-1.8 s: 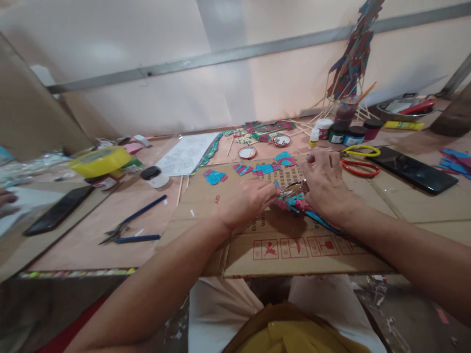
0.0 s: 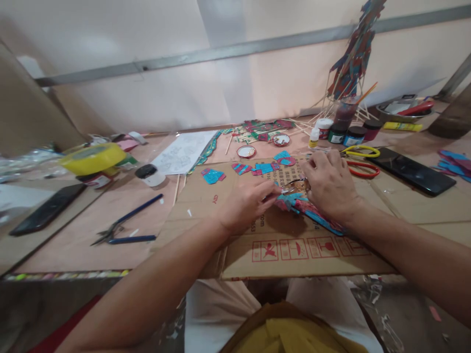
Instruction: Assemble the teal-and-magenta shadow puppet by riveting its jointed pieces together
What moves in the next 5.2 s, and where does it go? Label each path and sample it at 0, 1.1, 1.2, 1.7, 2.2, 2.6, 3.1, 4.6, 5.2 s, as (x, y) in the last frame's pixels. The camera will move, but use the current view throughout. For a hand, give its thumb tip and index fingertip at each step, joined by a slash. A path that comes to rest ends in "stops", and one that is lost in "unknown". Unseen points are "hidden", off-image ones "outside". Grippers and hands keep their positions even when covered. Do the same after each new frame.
small silver metal pliers: (297, 185) (295, 190) (295, 190) (291, 193) (292, 192) hidden hidden (289, 185) (286, 186)
teal puppet limb with magenta end: hidden hidden hidden hidden hidden (244, 190) hidden (260, 181) (256, 181)
left hand: (276, 195)/(278, 197) (276, 198)/(279, 199) (274, 198)/(279, 200) (284, 202)/(281, 190) (285, 198)/(279, 194) (282, 193)/(284, 193) (284, 187)/(283, 184) (266, 185)/(269, 184) (265, 184)/(271, 185)
right hand: (308, 174)/(303, 169) (307, 178)/(302, 178) (307, 178)/(302, 179) (304, 186)/(301, 186) (302, 188)/(300, 188) (298, 187)/(295, 187) (292, 178)/(290, 178) (300, 180)/(298, 183) (300, 178)/(291, 171)

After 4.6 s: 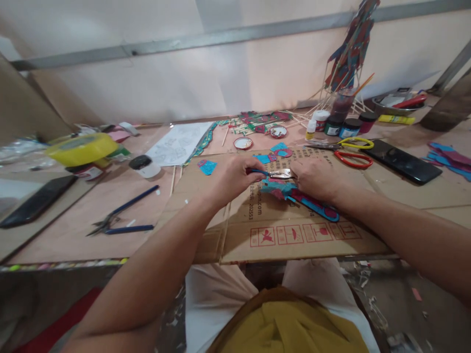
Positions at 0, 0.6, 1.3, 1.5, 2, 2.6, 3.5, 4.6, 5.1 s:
small silver metal pliers: (286, 175) (282, 176) (285, 176) (291, 165) (315, 160) (321, 162) (335, 165) stops
round lid filled with rivets: (278, 131) (278, 131) (278, 131) (278, 131) (278, 131) (278, 131) (274, 128) (294, 163) (294, 163)
teal puppet limb with magenta end: (257, 172) (253, 173) (247, 176) (245, 177) (242, 179) (239, 206) stops
left hand: (262, 176)/(266, 175) (261, 175)/(268, 176) (272, 181)/(273, 182) (254, 159)/(253, 159) (251, 174)/(247, 171) (248, 205)/(248, 205) (242, 149)/(241, 159) (258, 162)/(254, 172) (259, 164)/(255, 173)
right hand: (296, 172)/(294, 175) (296, 169)/(288, 163) (298, 169)/(289, 152) (305, 167)/(295, 151) (307, 164)/(311, 159) (295, 153)/(291, 156) (269, 137)/(280, 122) (310, 155)/(306, 160) (306, 165)/(305, 170)

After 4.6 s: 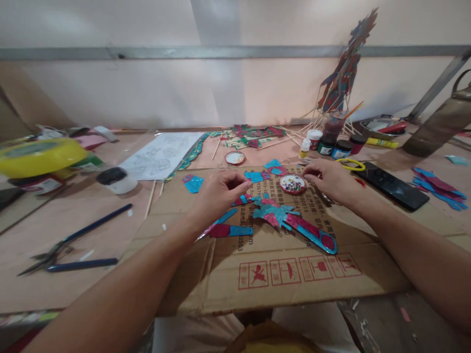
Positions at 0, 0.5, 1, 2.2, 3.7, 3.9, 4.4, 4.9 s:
teal puppet limb with magenta end: (230, 230) (230, 230) (230, 230) (257, 200) (272, 201) (274, 200) (292, 197) (309, 222)
left hand: (253, 183)/(248, 193) (254, 185)/(249, 194) (243, 199)/(239, 202) (266, 196)/(258, 197) (270, 208)/(276, 203) (273, 207)/(278, 201) (272, 193)/(263, 210) (271, 210)/(272, 224)
right hand: (306, 175)/(302, 179) (302, 185)/(300, 189) (299, 182)/(299, 187) (283, 185)/(287, 187) (277, 195)/(278, 198) (277, 193)/(277, 195) (290, 176)/(295, 178) (297, 207)/(300, 201)

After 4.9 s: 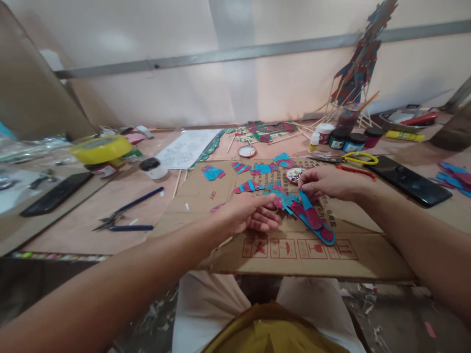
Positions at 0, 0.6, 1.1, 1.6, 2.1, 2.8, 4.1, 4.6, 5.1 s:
teal-and-magenta puppet body: (292, 206) (289, 179) (273, 158) (272, 158) (272, 157) (274, 159) (276, 192) (283, 202) (283, 202)
teal puppet limb with magenta end: (310, 210) (306, 198) (291, 187) (287, 183) (288, 183) (290, 186) (305, 211) hidden hidden
teal puppet limb with magenta end: (218, 208) (218, 208) (218, 208) (218, 208) (218, 208) (218, 208) (218, 208) (224, 206) (259, 180)
left hand: (275, 197)/(275, 209) (284, 176)/(276, 181) (275, 162)/(269, 168) (274, 163)/(269, 172) (273, 159)/(268, 172) (275, 159)/(273, 170) (247, 176)/(236, 181) (228, 205)/(230, 206) (272, 174)/(264, 179)
right hand: (298, 195)/(303, 190) (298, 181)/(300, 183) (297, 174)/(296, 178) (294, 174)/(291, 180) (293, 176)/(287, 181) (292, 173)/(292, 161) (287, 200)/(286, 194) (307, 167)/(306, 171) (308, 173)/(306, 177)

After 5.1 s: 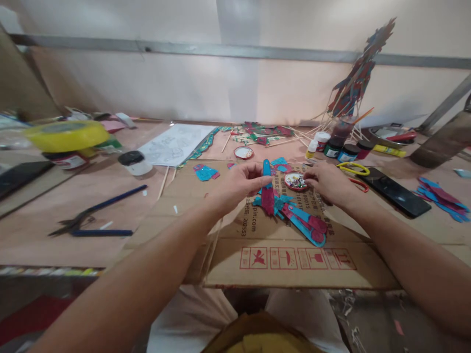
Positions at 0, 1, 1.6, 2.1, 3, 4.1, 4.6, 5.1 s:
teal puppet limb with magenta end: (267, 186) (268, 190) (274, 192) (277, 192) (277, 198) (278, 200) (278, 200) (291, 202)
left hand: (276, 179)/(266, 184) (278, 181)/(269, 182) (283, 186)/(275, 189) (284, 186)/(276, 189) (289, 193)/(280, 194) (287, 200)/(286, 199) (287, 197)/(288, 197) (279, 184)/(273, 204)
right hand: (306, 180)/(303, 183) (306, 183)/(307, 187) (306, 181)/(307, 186) (307, 184)/(306, 185) (293, 170)/(297, 173) (278, 178)/(286, 182) (281, 182)/(284, 181) (293, 181)/(301, 180)

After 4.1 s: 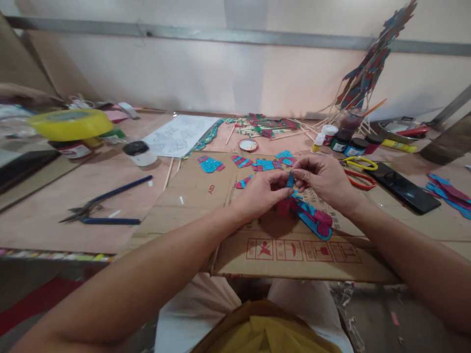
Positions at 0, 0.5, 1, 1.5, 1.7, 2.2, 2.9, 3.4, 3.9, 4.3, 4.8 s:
teal-and-magenta puppet body: (302, 209) (302, 209) (302, 209) (302, 209) (292, 201) (293, 164) (293, 157) (292, 157) (296, 154) stops
teal puppet limb with magenta end: (288, 192) (288, 192) (299, 194) (311, 219) (311, 222) (300, 192) (296, 193) (292, 190) (293, 189) (292, 190) (288, 190)
left hand: (294, 193)/(293, 192) (294, 190)/(294, 190) (286, 177)/(279, 197) (279, 203)/(281, 207) (282, 195)/(282, 201) (287, 164)/(284, 172) (297, 157)/(290, 164) (295, 160)/(289, 166) (295, 160)/(288, 173) (303, 168)/(300, 167) (299, 167)/(292, 171)
right hand: (286, 171)/(293, 176) (289, 175)/(291, 174) (301, 174)/(308, 173) (302, 198)/(305, 198) (300, 201)/(302, 201) (307, 180)/(308, 178) (303, 178)/(301, 181) (303, 176)/(301, 181) (304, 174)/(303, 177) (303, 171)/(313, 164) (299, 173)/(314, 161)

